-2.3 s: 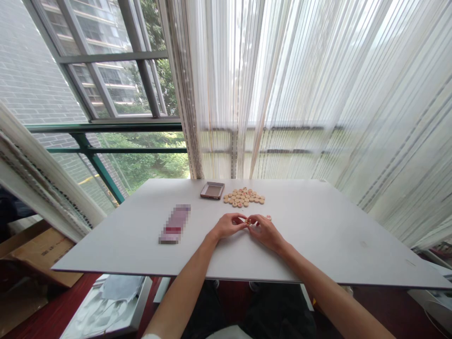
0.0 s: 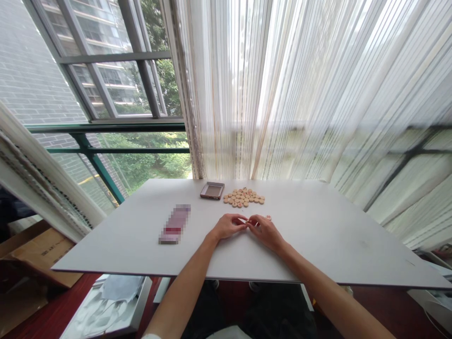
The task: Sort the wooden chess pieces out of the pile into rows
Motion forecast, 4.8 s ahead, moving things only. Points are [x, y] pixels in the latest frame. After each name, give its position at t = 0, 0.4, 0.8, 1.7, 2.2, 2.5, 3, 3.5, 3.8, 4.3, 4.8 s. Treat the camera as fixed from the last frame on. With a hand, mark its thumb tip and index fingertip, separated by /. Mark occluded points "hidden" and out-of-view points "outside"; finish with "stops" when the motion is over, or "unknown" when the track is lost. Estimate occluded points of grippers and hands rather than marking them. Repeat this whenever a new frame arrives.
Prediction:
round wooden chess piece: [248, 222] [249, 222] [249, 223] [247, 221] [247, 222] [247, 222] [247, 222] [246, 222] [245, 222] [245, 222] [258, 213]
right hand: [250, 224]/[250, 223] [250, 223]/[250, 224] [253, 223]/[250, 222] [251, 226]/[248, 222] [251, 227]/[248, 223] [250, 228]/[247, 223] [249, 228]/[247, 223] [249, 228]/[246, 222] [249, 227]/[246, 222] [249, 228]/[245, 221] [260, 217]/[257, 211]

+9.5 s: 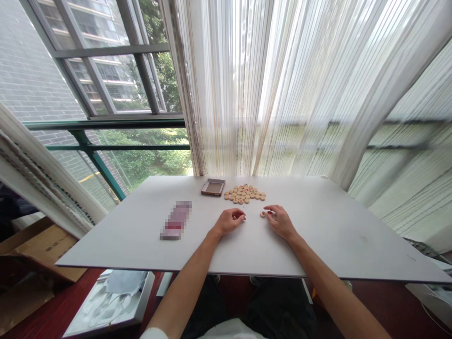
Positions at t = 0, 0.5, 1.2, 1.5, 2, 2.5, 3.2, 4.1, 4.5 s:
round wooden chess piece: hidden hidden hidden hidden hidden [247, 199] [249, 197] [241, 206] [239, 207]
left hand: [245, 216]/[246, 216] [244, 215]/[245, 216] [244, 215]/[245, 216] [243, 216]/[245, 216] [243, 216]/[245, 216] [242, 214]/[244, 211] [242, 213]/[244, 211] [244, 212]/[242, 207] [244, 212]/[241, 207]
right hand: [269, 213]/[264, 209] [269, 212]/[265, 209] [262, 200]/[262, 196] [259, 198]/[259, 196] [256, 201]/[255, 198] [248, 199]/[246, 197] [247, 197]/[247, 196] [242, 205]/[244, 207] [242, 207]/[240, 205]

